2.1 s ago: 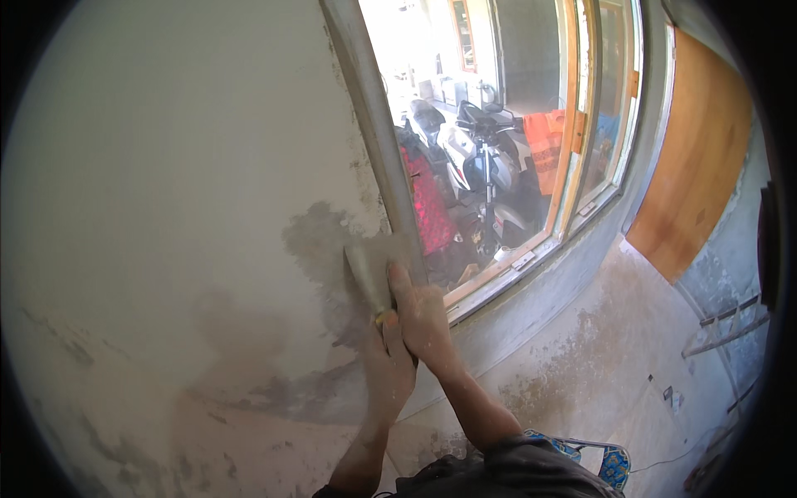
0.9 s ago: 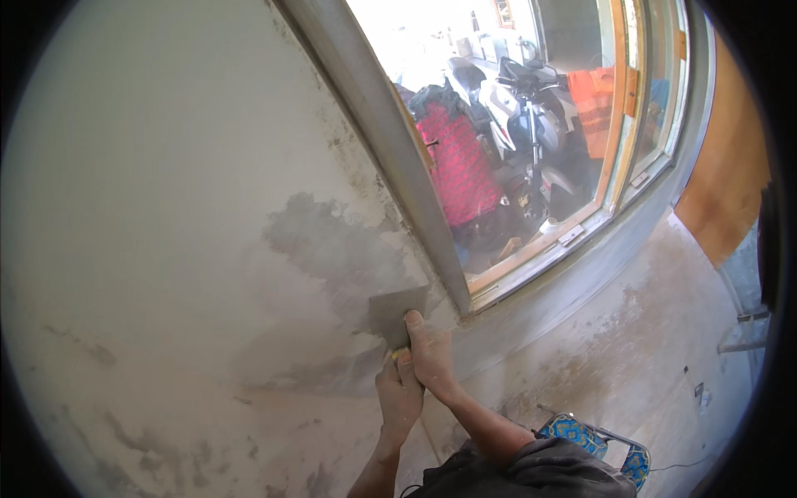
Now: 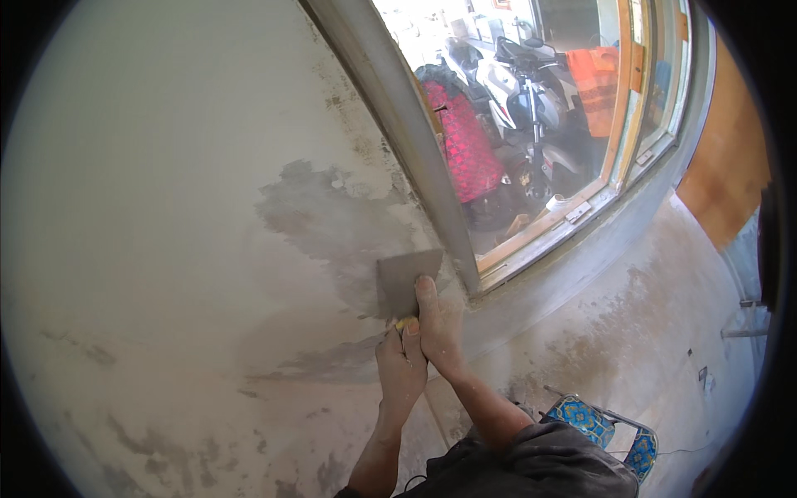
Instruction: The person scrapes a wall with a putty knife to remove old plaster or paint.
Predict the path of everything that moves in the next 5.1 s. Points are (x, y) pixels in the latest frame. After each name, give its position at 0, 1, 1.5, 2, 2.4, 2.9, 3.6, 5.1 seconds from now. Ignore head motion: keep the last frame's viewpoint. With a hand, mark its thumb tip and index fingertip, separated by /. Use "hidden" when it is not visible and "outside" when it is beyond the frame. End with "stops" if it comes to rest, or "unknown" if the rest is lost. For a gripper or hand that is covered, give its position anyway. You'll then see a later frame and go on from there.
putty knife with yellow and black handle: (406, 294) (410, 317) (432, 314) (444, 297) (442, 286) (450, 298) (440, 260) (479, 353)
left hand: (410, 326)/(413, 329) (423, 340)/(435, 346) (435, 333)/(455, 341) (454, 321)/(461, 316) (454, 315)/(456, 305) (461, 320)/(460, 309) (453, 288)/(454, 275) (477, 376)/(491, 382)
right hand: (419, 285)/(411, 316) (421, 300)/(419, 333) (438, 299)/(440, 328) (447, 285)/(445, 308) (445, 274)/(446, 304) (456, 283)/(453, 314) (447, 237)/(456, 278) (478, 361)/(474, 377)

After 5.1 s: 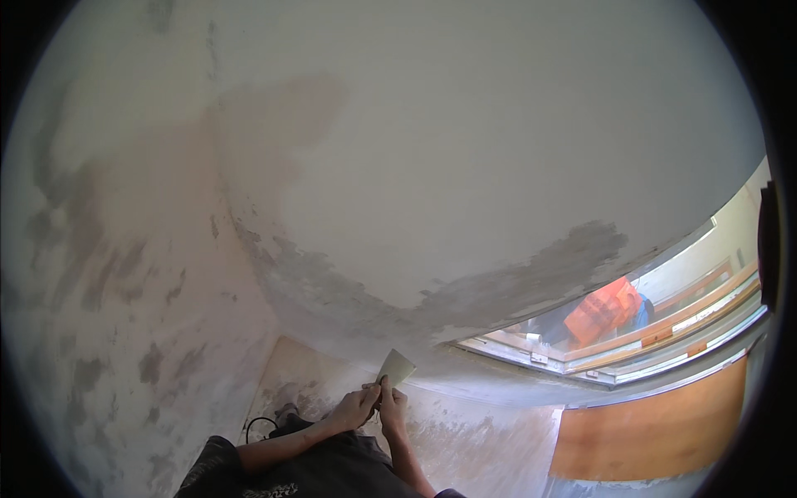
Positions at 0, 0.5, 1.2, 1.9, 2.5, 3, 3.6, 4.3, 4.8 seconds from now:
putty knife with yellow and black handle: (392, 375) (373, 394) (367, 359) (349, 323) (350, 323) (355, 320) (347, 316) (375, 335) (402, 343)
left hand: (379, 390)/(377, 402) (365, 417)/(358, 415) (354, 386)/(352, 377) (347, 346)/(345, 354) (347, 344)/(344, 355) (349, 340)/(346, 345) (345, 328)/(342, 335) (313, 315)/(316, 313) (298, 314)/(304, 324)
right hand: (387, 380)/(368, 387) (371, 398)/(356, 404) (364, 377)/(344, 371) outside outside (345, 339)/(347, 330) (345, 330)/(331, 327) (374, 356)/(374, 352) (400, 362)/(405, 360)

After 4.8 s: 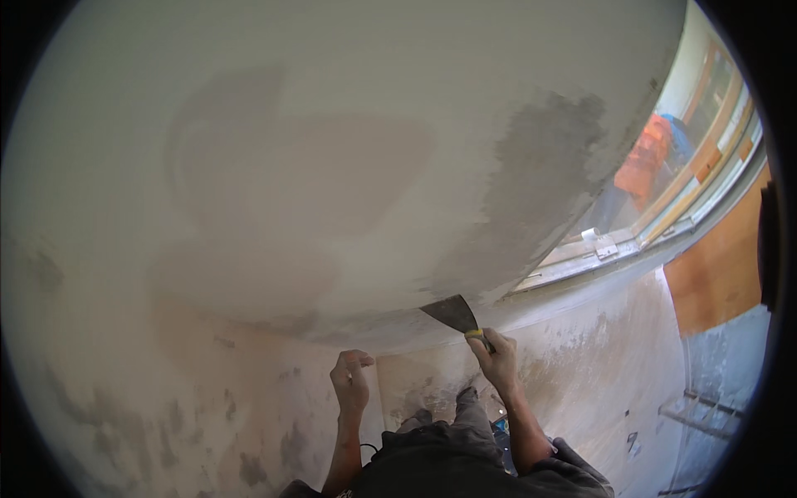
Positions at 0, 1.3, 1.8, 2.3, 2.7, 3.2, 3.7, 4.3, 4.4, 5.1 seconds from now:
putty knife with yellow and black handle: (461, 321) (449, 295) (448, 292) (453, 296) (460, 294) (488, 290) (483, 287) (417, 285) (414, 293) (387, 292)
left hand: (351, 355)/(364, 357) (380, 412)/(394, 407) (364, 378)/(375, 377) (406, 365)/(416, 362) (383, 372)/(397, 369) (384, 391)/(401, 386) (385, 393)/(400, 388) (358, 406)/(373, 400) (359, 405)/(373, 400) (364, 420)/(376, 413)
right hand: (468, 341)/(472, 336) (466, 321)/(467, 328) (476, 316)/(483, 319) (468, 319)/(478, 333) (475, 318)/(486, 335) (492, 311)/(501, 328) (483, 310)/(493, 323) (435, 314)/(445, 326) (431, 320)/(439, 333) (395, 313)/(412, 326)

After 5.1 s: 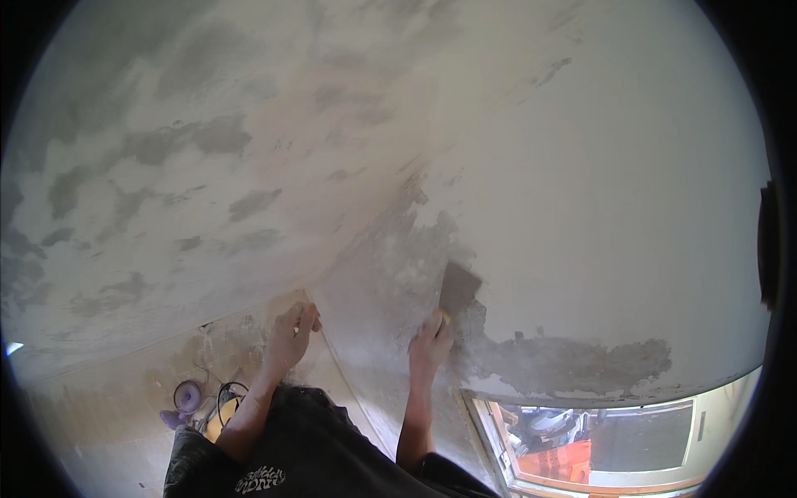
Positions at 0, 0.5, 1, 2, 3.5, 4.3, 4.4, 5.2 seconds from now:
putty knife with yellow and black handle: (453, 296) (437, 321) (457, 326) (440, 264) (430, 224) (410, 232) stops
left hand: (315, 309)/(318, 319) (286, 297)/(291, 306) (322, 276)/(323, 286) (313, 293)/(310, 301) (343, 262)/(337, 261) (323, 206)/(306, 194) (317, 205)/(300, 195) (294, 207)/(281, 209)
right hand: (436, 308)/(425, 326) (425, 337)/(412, 340) (441, 356)/(440, 347) (426, 292)/(416, 297) (426, 251)/(414, 253) (405, 259)/(398, 256) (400, 252)/(393, 250) (405, 252)/(398, 253)

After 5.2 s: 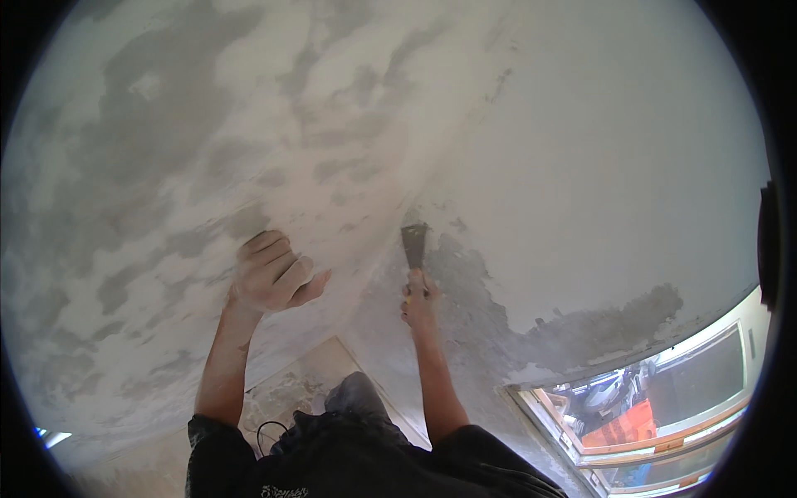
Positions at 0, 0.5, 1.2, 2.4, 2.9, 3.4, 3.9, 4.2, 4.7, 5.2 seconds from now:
putty knife with yellow and black handle: (415, 254) (418, 271) (424, 278) (418, 282) (409, 261) (404, 259) (415, 277) (403, 256) (418, 275) (425, 272)
left hand: (312, 263)/(302, 267) (305, 264)/(290, 271) (308, 266)/(292, 277) (309, 265)/(292, 276) (301, 259)/(285, 274) (296, 254)/(281, 271) (301, 255)/(286, 273) (297, 255)/(280, 273) (302, 260)/(283, 275) (303, 254)/(284, 272)
right hand: (417, 276)/(411, 279) (415, 292)/(409, 293) (423, 297)/(416, 296) (418, 297)/(410, 299) (413, 282)/(404, 287) (407, 279)/(398, 284) (414, 294)/(405, 299) (404, 276)/(396, 277) (416, 292)/(407, 296) (424, 289)/(414, 296)

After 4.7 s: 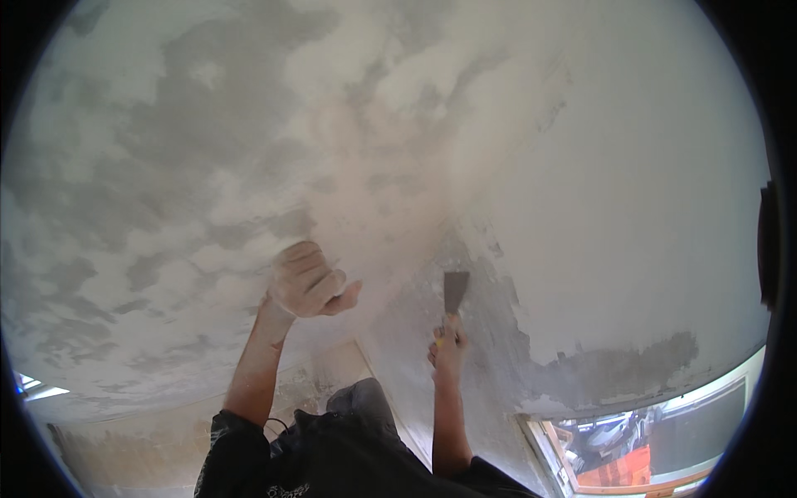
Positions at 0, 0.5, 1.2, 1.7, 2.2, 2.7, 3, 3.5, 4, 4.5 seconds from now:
putty knife with yellow and black handle: (453, 299) (460, 297) (460, 252) (406, 407) (425, 402) (478, 322) (471, 339) (465, 338) (470, 341) (475, 335)
left hand: (348, 272)/(328, 285) (350, 267)/(330, 282) (347, 267)/(328, 281) (351, 265)/(335, 277) (371, 261)/(348, 278) (361, 263)/(334, 281) (365, 264)/(338, 281) (360, 262)/(333, 281) (348, 261)/(325, 282) (347, 260)/(323, 281)
right hand: (448, 315)/(439, 318) (457, 313)/(447, 319) (461, 276)/(446, 285) (403, 412)/(400, 415) (419, 414)/(416, 414) (468, 336)/(453, 340) (459, 346)/(442, 354) (452, 347)/(435, 354) (459, 350)/(441, 357) (462, 344)/(444, 355)

